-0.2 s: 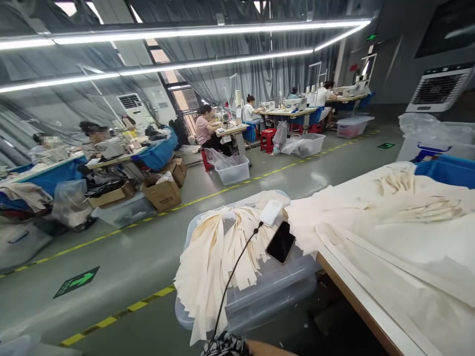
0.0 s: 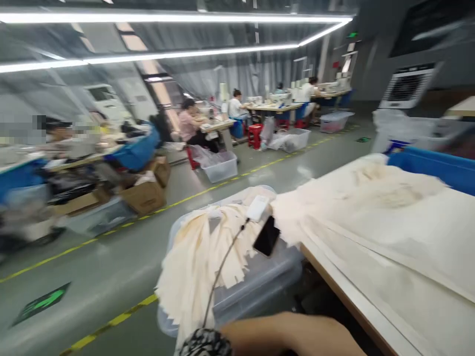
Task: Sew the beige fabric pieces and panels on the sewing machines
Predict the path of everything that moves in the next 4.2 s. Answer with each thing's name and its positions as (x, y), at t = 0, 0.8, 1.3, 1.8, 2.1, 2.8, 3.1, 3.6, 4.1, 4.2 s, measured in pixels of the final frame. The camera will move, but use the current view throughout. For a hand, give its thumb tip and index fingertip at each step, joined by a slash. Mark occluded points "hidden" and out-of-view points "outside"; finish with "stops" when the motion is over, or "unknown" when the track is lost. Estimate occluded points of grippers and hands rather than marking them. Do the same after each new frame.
white and yellow measuring tape: hidden (419, 341) (424, 352) (425, 354) (408, 337) (420, 353) outside outside outside outside

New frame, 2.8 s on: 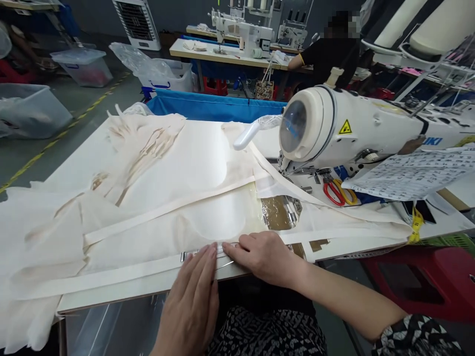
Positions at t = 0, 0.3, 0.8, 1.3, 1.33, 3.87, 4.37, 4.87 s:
white and yellow measuring tape: (223, 252) (231, 249) (249, 246) (259, 242) (263, 242) (354, 284) hidden hidden
thin metal awl: (232, 262) (241, 243) (269, 231) (272, 229) (272, 230) (416, 250) (371, 274) outside
beige fabric panel with banded edges: (219, 216) (219, 216) (219, 216) (219, 216) (219, 216) (254, 213) (230, 225) (224, 271)
left hand: (209, 280)/(215, 252) (221, 273)/(220, 245) (229, 268)/(237, 245) (254, 267)/(264, 240) (260, 267)/(271, 240) unknown
right hand: (237, 250)/(225, 245) (246, 245)/(239, 239) (273, 234)/(273, 236) (280, 235)/(278, 233) (280, 235)/(278, 233) (416, 252)/(403, 239) (396, 249)/(376, 238) (249, 317)/(232, 301)

